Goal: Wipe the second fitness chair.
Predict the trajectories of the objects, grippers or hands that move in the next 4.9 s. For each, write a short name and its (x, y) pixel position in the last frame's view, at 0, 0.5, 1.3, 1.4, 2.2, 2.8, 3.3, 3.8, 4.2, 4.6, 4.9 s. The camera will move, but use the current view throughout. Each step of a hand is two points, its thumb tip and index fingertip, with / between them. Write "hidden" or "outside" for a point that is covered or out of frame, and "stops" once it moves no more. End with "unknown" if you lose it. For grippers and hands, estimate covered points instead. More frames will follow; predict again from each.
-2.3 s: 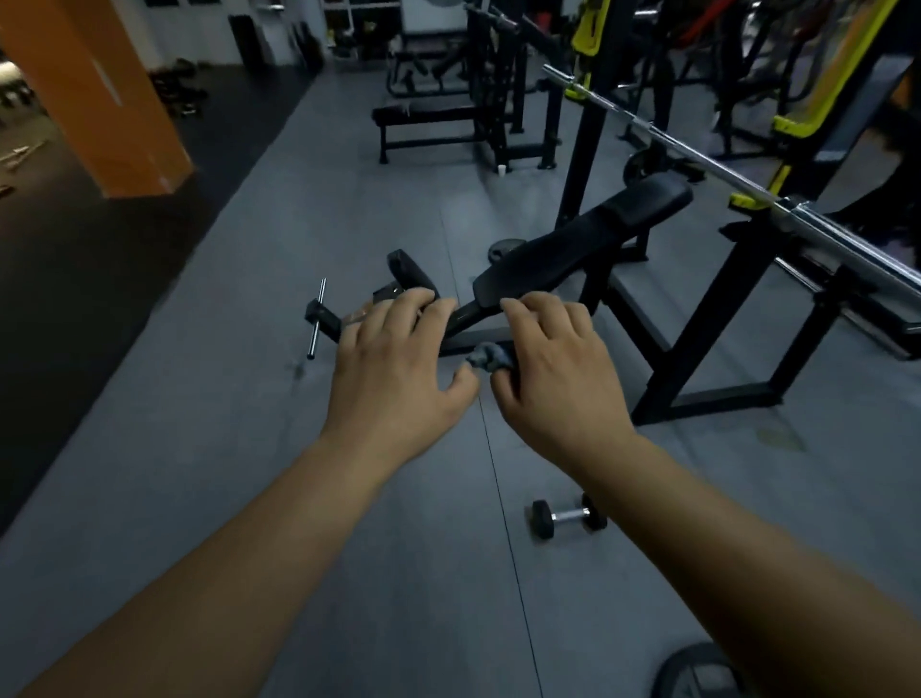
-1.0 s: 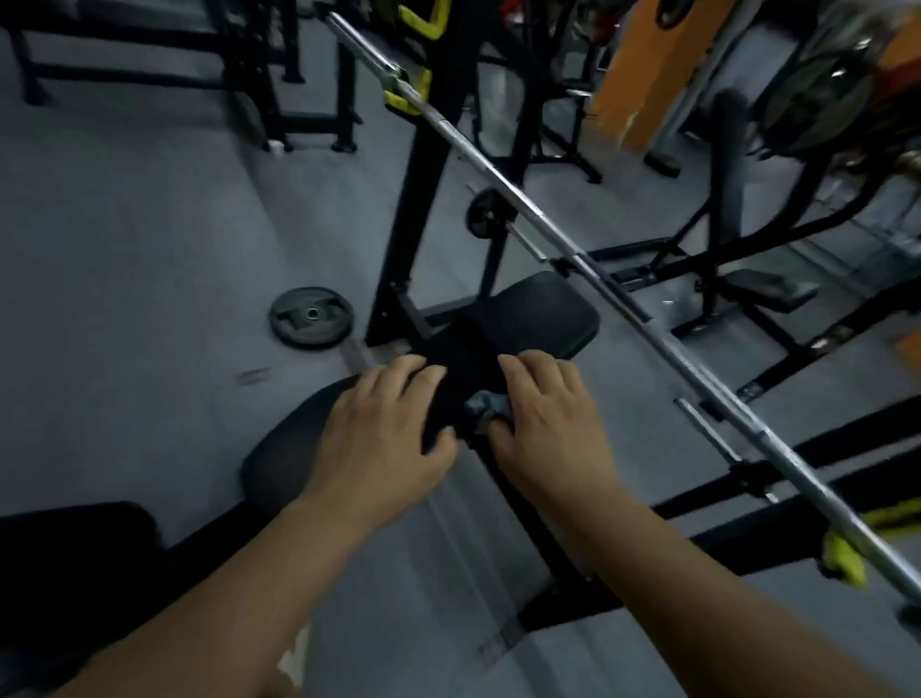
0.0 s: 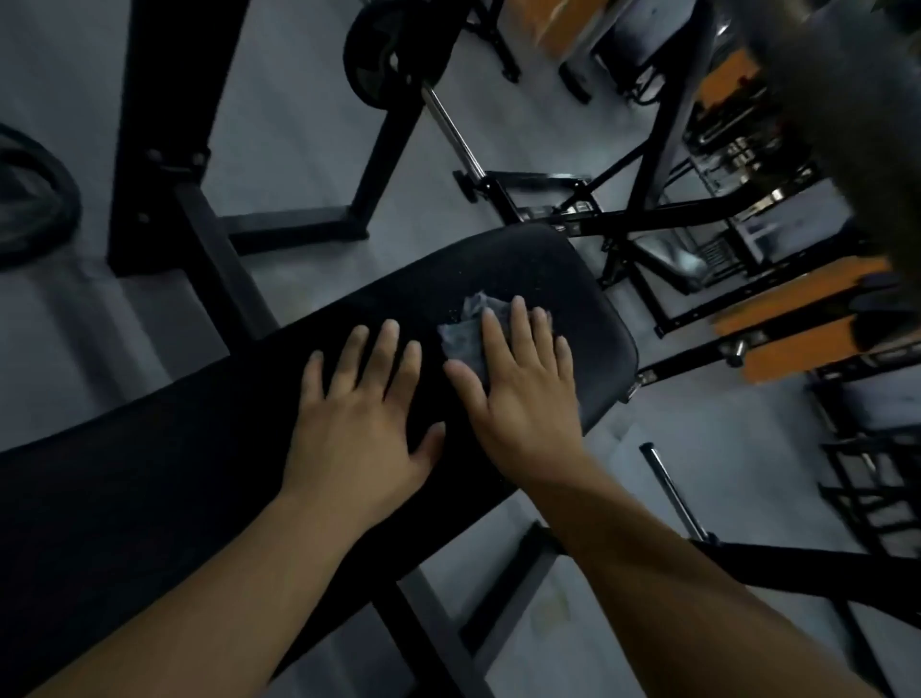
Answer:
small grey-blue cleaning cloth: (486, 334) (503, 339) (498, 298) (485, 269) (444, 381) (514, 338) (439, 382) (478, 349) (452, 303) (440, 308) (434, 327)
left hand: (438, 422)/(403, 350) (435, 424)/(403, 355) (433, 451)/(402, 349) (424, 443)/(392, 338) (413, 464)/(389, 392) (411, 492)/(379, 423) (397, 480)/(378, 407) (401, 494)/(367, 408) (395, 472)/(347, 398) (370, 463)/(332, 396) (352, 464)/(320, 396)
right hand: (454, 363)/(486, 307) (479, 361)/(492, 298) (481, 315)/(501, 258) (454, 283)/(479, 228) (432, 399)/(434, 335) (499, 350)/(510, 303) (422, 401)/(413, 345) (473, 366)/(464, 312) (442, 319)/(441, 265) (412, 326)/(413, 273) (425, 346)/(424, 286)

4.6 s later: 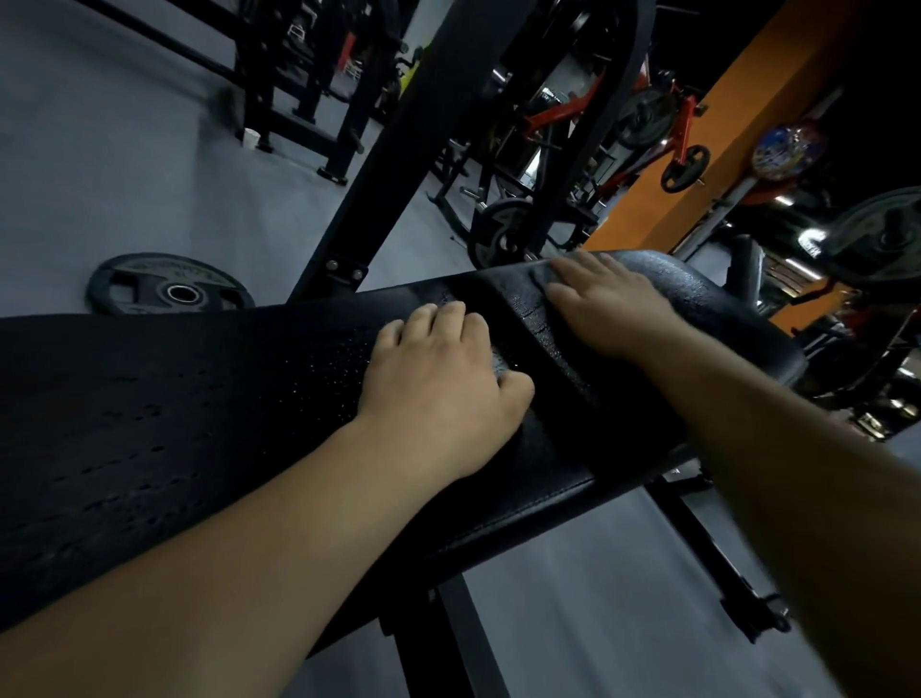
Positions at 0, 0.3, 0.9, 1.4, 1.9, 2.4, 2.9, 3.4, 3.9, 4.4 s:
small grey-blue cleaning cloth: (573, 273) (568, 288) (600, 351) (632, 327) (685, 322) (652, 262) (601, 285) (639, 280) (572, 306) (570, 408)
left hand: (511, 362)/(473, 311) (492, 359)/(462, 309) (519, 374)/(489, 318) (598, 389)/(547, 325) (625, 356)/(571, 302) (631, 356)/(578, 300) (621, 350)/(575, 298) (616, 348)/(568, 298) (517, 421)/(470, 342) (490, 422)/(463, 350)
right hand: (548, 280)/(546, 251) (560, 297)/(559, 254) (603, 361)/(583, 310) (627, 338)/(620, 297) (688, 334)/(676, 293) (642, 266)/(657, 244) (593, 297)/(585, 261) (638, 288)/(637, 258) (555, 321)/(549, 279) (586, 429)/(554, 369)

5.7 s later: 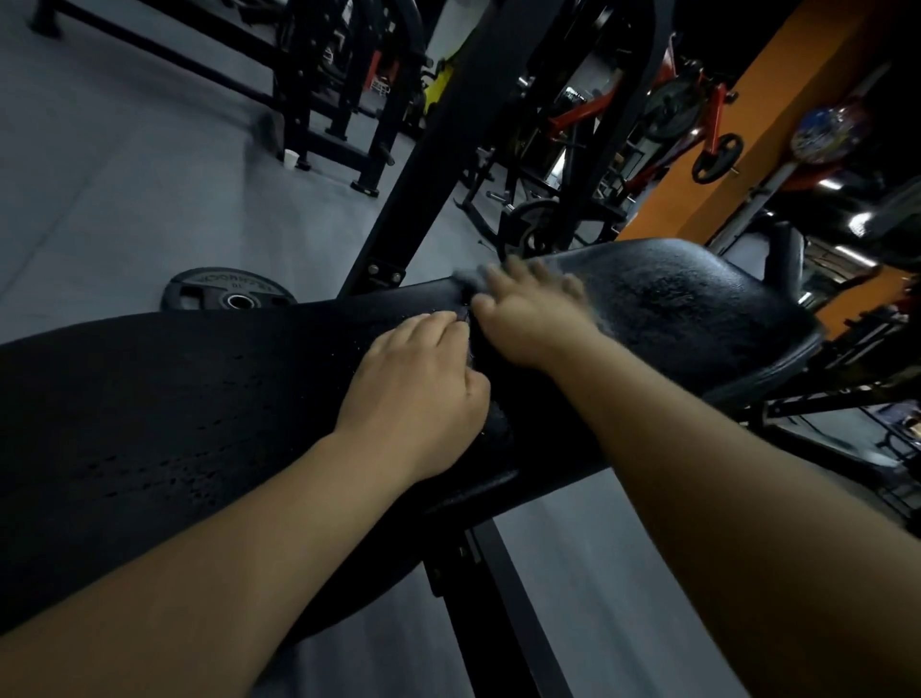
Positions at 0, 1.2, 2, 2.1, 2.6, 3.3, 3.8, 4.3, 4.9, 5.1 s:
small grey-blue cleaning cloth: (492, 284) (517, 326) (499, 385) (505, 372) (477, 319) (444, 290) (400, 315) (463, 317) (432, 420) (417, 400)
left hand: (467, 360)/(462, 318) (444, 362)/(445, 336) (405, 395)/(410, 347) (404, 394)/(407, 346) (400, 397)/(399, 347) (395, 378)/(368, 328) (380, 368)/(362, 327) (365, 382)/(357, 335) (322, 457)/(328, 389) (295, 471)/(305, 400)
right hand: (477, 296)/(479, 268) (471, 348)/(464, 306) (462, 446)/(426, 383) (517, 386)/(499, 333) (439, 342)/(436, 292) (420, 292)/(419, 273) (405, 341)/(385, 300) (451, 335)/(443, 297) (407, 477)/(395, 422) (359, 421)/(368, 366)

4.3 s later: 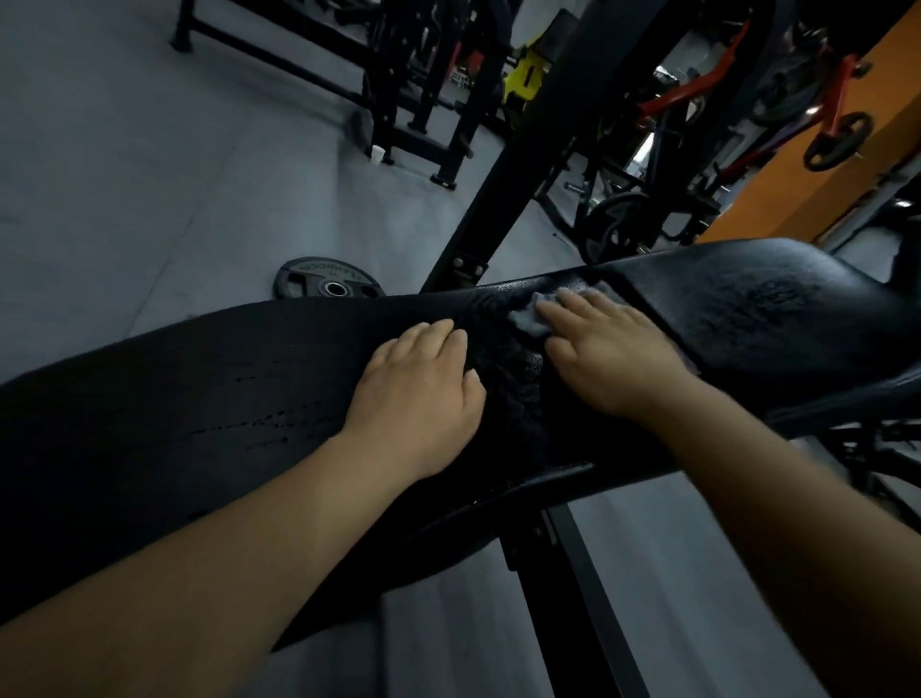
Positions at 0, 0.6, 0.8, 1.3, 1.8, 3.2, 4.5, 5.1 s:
small grey-blue cleaning cloth: (558, 312) (534, 404) (519, 385) (461, 386) (506, 319) (419, 417) (449, 312) (400, 311)
left hand: (471, 366)/(462, 324) (438, 428)/(440, 370) (418, 437)/(422, 378) (393, 427)/(402, 379) (396, 419)/(399, 364) (340, 389)/(364, 345) (329, 379)/(338, 339) (292, 376)/(301, 331)
right hand: (548, 329)/(539, 292) (514, 452)/(497, 404) (470, 400)/(473, 353) (453, 435)/(446, 381) (495, 332)/(504, 295) (393, 472)/(405, 416) (410, 321)/(429, 291) (383, 326)/(391, 296)

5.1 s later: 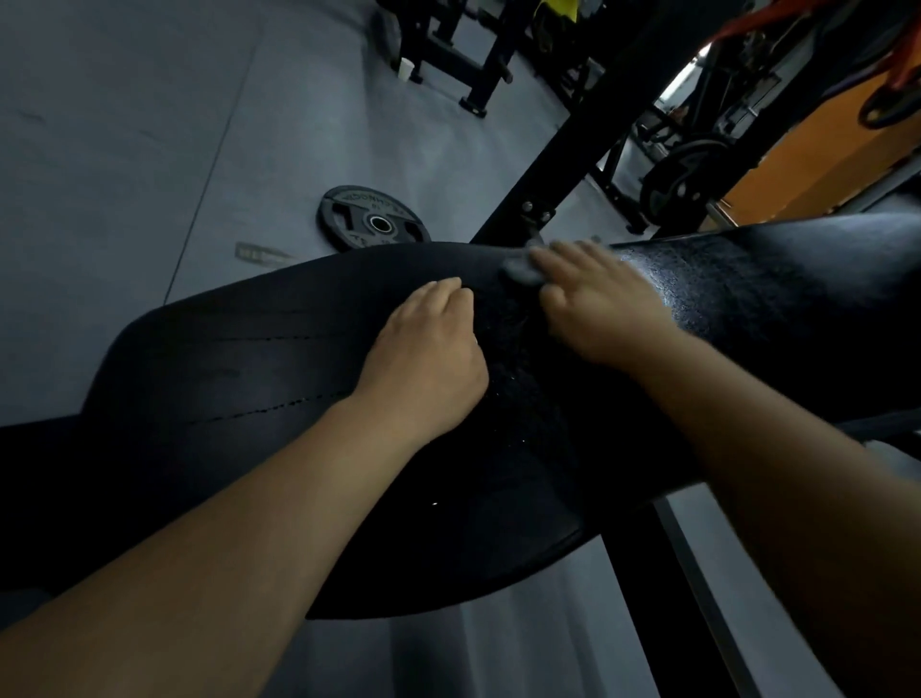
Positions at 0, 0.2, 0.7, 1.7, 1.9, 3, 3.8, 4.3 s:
small grey-blue cleaning cloth: (555, 268) (504, 269) (534, 292) (523, 408) (550, 343) (480, 263) (464, 267) (431, 412)
left hand: (464, 331)/(461, 283) (466, 335)/(464, 289) (465, 326)/(461, 281) (431, 381)/(444, 325) (426, 400)/(427, 339) (398, 337)/(392, 283) (351, 328)/(344, 282) (343, 362)/(337, 310)
right hand: (546, 283)/(536, 249) (489, 296)/(478, 255) (540, 318)/(515, 269) (462, 479)/(458, 401) (507, 364)/(510, 313) (460, 274)/(467, 234) (424, 289)/(429, 249) (372, 492)/(372, 415)

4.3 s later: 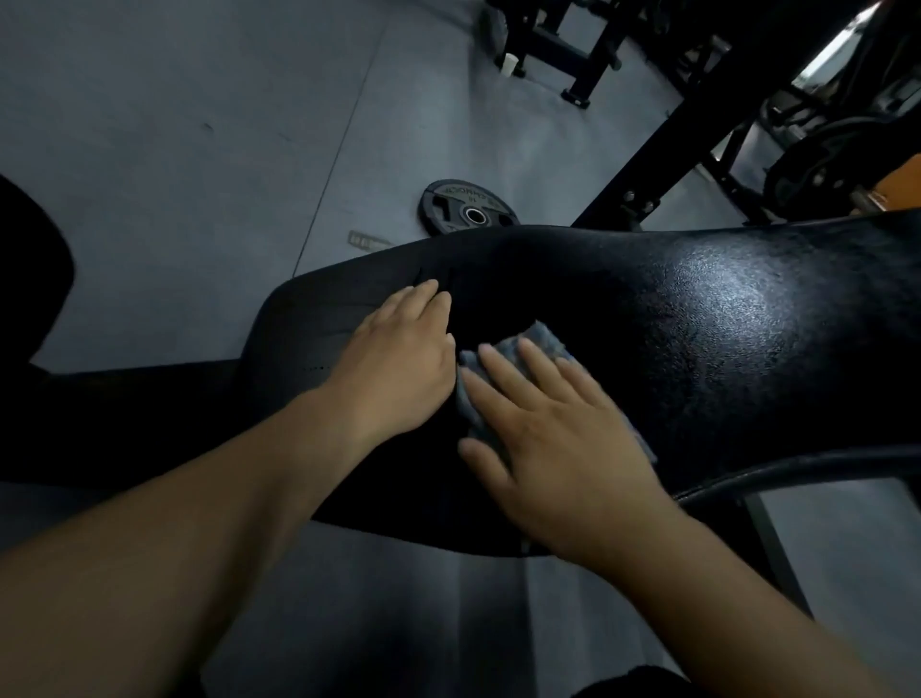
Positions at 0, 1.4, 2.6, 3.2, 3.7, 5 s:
small grey-blue cleaning cloth: (524, 377) (469, 341) (428, 285) (437, 263) (367, 295) (368, 329)
left hand: (446, 329)/(442, 283) (382, 350)/(390, 302) (360, 323)/(358, 283) (339, 323)/(340, 281) (329, 332)/(305, 284) (250, 368)/(269, 301)
right hand: (467, 440)/(468, 377) (416, 375)/(420, 323) (377, 311)/(382, 270) (402, 277)/(412, 237) (322, 323)/(324, 282) (315, 354)/(330, 314)

